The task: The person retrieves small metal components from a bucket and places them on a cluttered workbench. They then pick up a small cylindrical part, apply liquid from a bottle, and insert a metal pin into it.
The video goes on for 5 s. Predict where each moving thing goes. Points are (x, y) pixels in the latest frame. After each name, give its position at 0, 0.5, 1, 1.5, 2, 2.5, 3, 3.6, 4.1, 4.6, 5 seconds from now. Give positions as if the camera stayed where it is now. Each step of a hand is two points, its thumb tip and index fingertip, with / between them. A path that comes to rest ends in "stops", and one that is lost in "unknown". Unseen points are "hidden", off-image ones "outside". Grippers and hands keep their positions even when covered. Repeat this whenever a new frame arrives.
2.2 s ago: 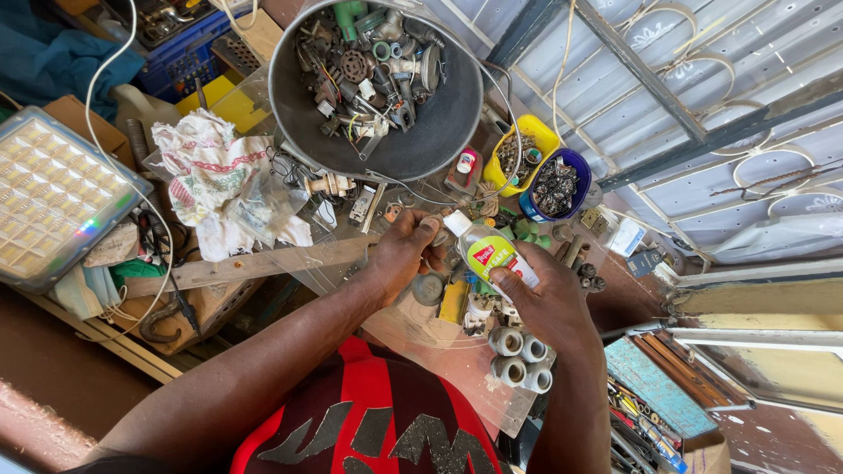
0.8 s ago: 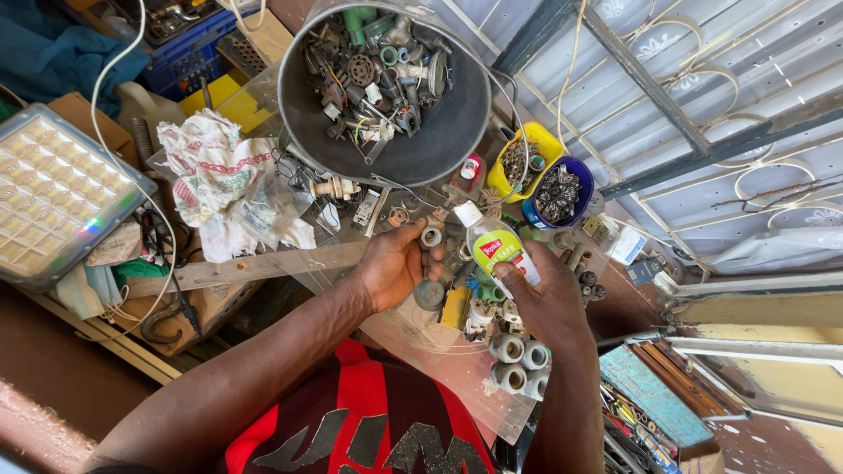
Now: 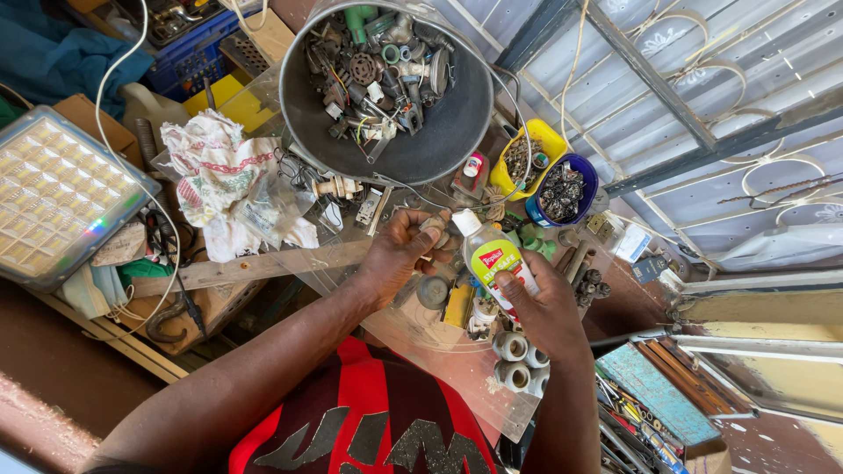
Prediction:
clear bottle with green label and white cap: (493, 257) (489, 260) (494, 261) (491, 261) (496, 267) (491, 268) (485, 279) (489, 284) (491, 254) (469, 202) (464, 204)
old brass tap: (433, 233) (433, 231) (434, 231) (435, 237) (433, 232) (430, 228) (432, 236) (421, 244) (400, 223) (385, 245) (394, 248)
left hand: (435, 229)/(435, 225) (441, 241)/(434, 224) (438, 243)/(433, 219) (437, 248)/(438, 224) (436, 243)/(430, 218) (434, 230)/(426, 215) (424, 226)/(435, 222) (419, 236)/(426, 229) (390, 228)/(398, 220) (379, 245)/(388, 239) (383, 246)/(391, 241)
right hand: (499, 274)/(503, 258) (493, 278)/(505, 257) (499, 280)/(513, 256) (495, 279)/(511, 257) (501, 285)/(515, 260) (495, 288)/(503, 265) (489, 296)/(491, 271) (484, 300)/(496, 273) (478, 262)/(501, 254) (463, 215)/(480, 202) (457, 219)/(480, 196)

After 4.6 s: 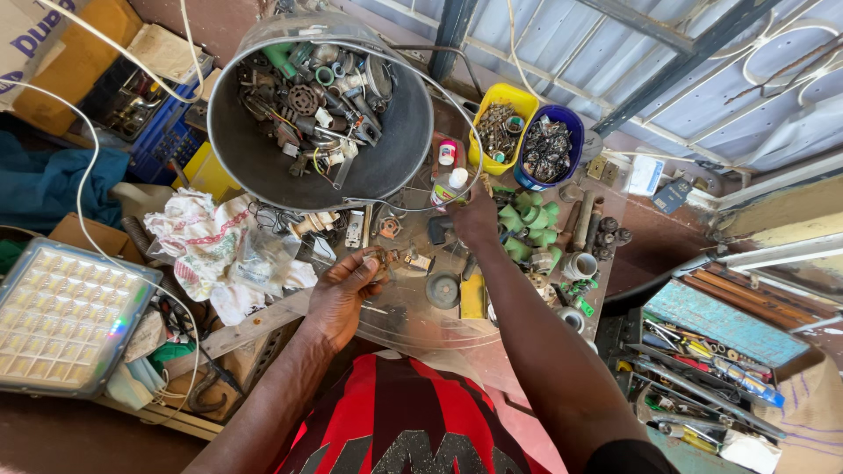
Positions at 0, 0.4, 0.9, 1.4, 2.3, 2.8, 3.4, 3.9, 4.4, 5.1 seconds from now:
old brass tap: (379, 261) (388, 260) (412, 262) (437, 276) (455, 286) (450, 281) (443, 271) (446, 275) (454, 271) (464, 281)
left hand: (372, 263)/(380, 254) (377, 262)/(385, 254) (404, 270)/(408, 250) (435, 292)/(434, 264) (439, 272)/(453, 297) (453, 279)/(448, 292) (450, 265)/(441, 270) (421, 243)/(449, 281) (431, 255)/(447, 264) (433, 259)/(464, 286)
right hand: (448, 204)/(461, 185) (444, 209)/(459, 180) (448, 267)/(445, 250) (466, 291)/(461, 263) (477, 275)/(474, 252) (474, 243)/(467, 275) (477, 236)/(470, 256) (491, 247)/(472, 263) (492, 275)/(476, 282) (493, 277)/(488, 273)

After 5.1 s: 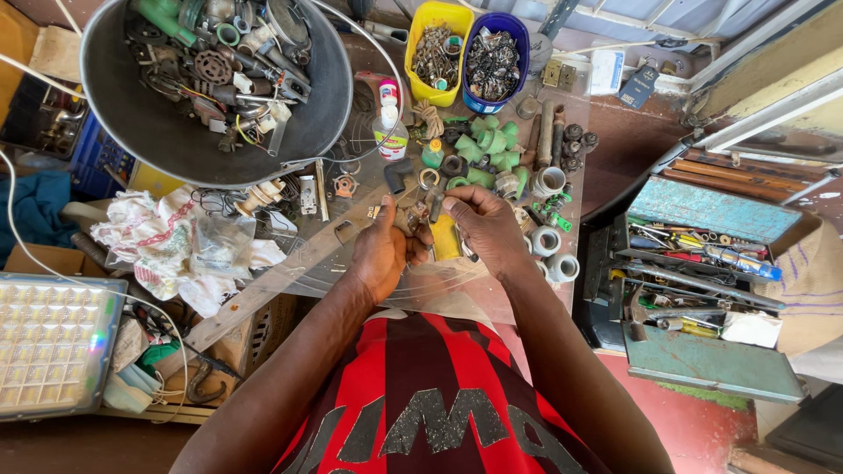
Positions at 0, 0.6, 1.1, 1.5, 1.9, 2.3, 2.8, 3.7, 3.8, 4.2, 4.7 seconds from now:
left hand: (383, 197)/(423, 220) (412, 212)/(427, 218) (402, 205)/(416, 206) (413, 213)/(426, 203) (399, 201)/(417, 205) (401, 200)/(423, 201) (398, 197)/(424, 197) (401, 216)/(412, 191) (401, 217)/(414, 195) (402, 216)/(410, 203) (404, 217)/(410, 206)
right hand: (448, 202)/(444, 201) (434, 214)/(430, 207) (414, 239)/(435, 219) (423, 227)/(435, 206) (412, 227)/(432, 203) (408, 231)/(432, 202) (409, 231)/(426, 201) (409, 235)/(420, 175) (408, 232)/(418, 174) stops

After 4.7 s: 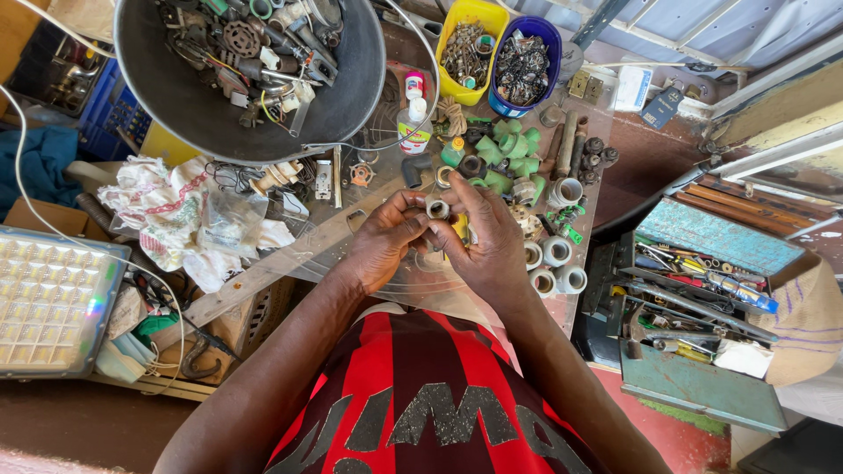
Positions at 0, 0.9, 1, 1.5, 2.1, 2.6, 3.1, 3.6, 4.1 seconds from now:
old brass tap: (436, 212) (462, 218) (470, 221) (583, 272) (680, 295) (679, 290) (694, 281) (725, 246) (738, 234)
metal pliers wrench: hidden (678, 331) (678, 331) (678, 331) (678, 331) (669, 333) (724, 343) (671, 278) (647, 261)
left hand: (425, 215)/(431, 205) (448, 222)/(459, 204) (459, 220)/(471, 209) (590, 268)/(591, 266) (684, 291)/(672, 289) (682, 287)/(672, 285) (702, 279)/(694, 273) (717, 231)/(725, 257) (721, 220)/(748, 243)
right hand: (432, 228)/(454, 173) (486, 234)/(480, 226) (499, 236)/(491, 227) (634, 282)/(621, 276) (658, 320)/(673, 320) (651, 324)/(655, 331) (799, 374)/(778, 366) (776, 328)/(753, 322) (752, 287)/(721, 295)

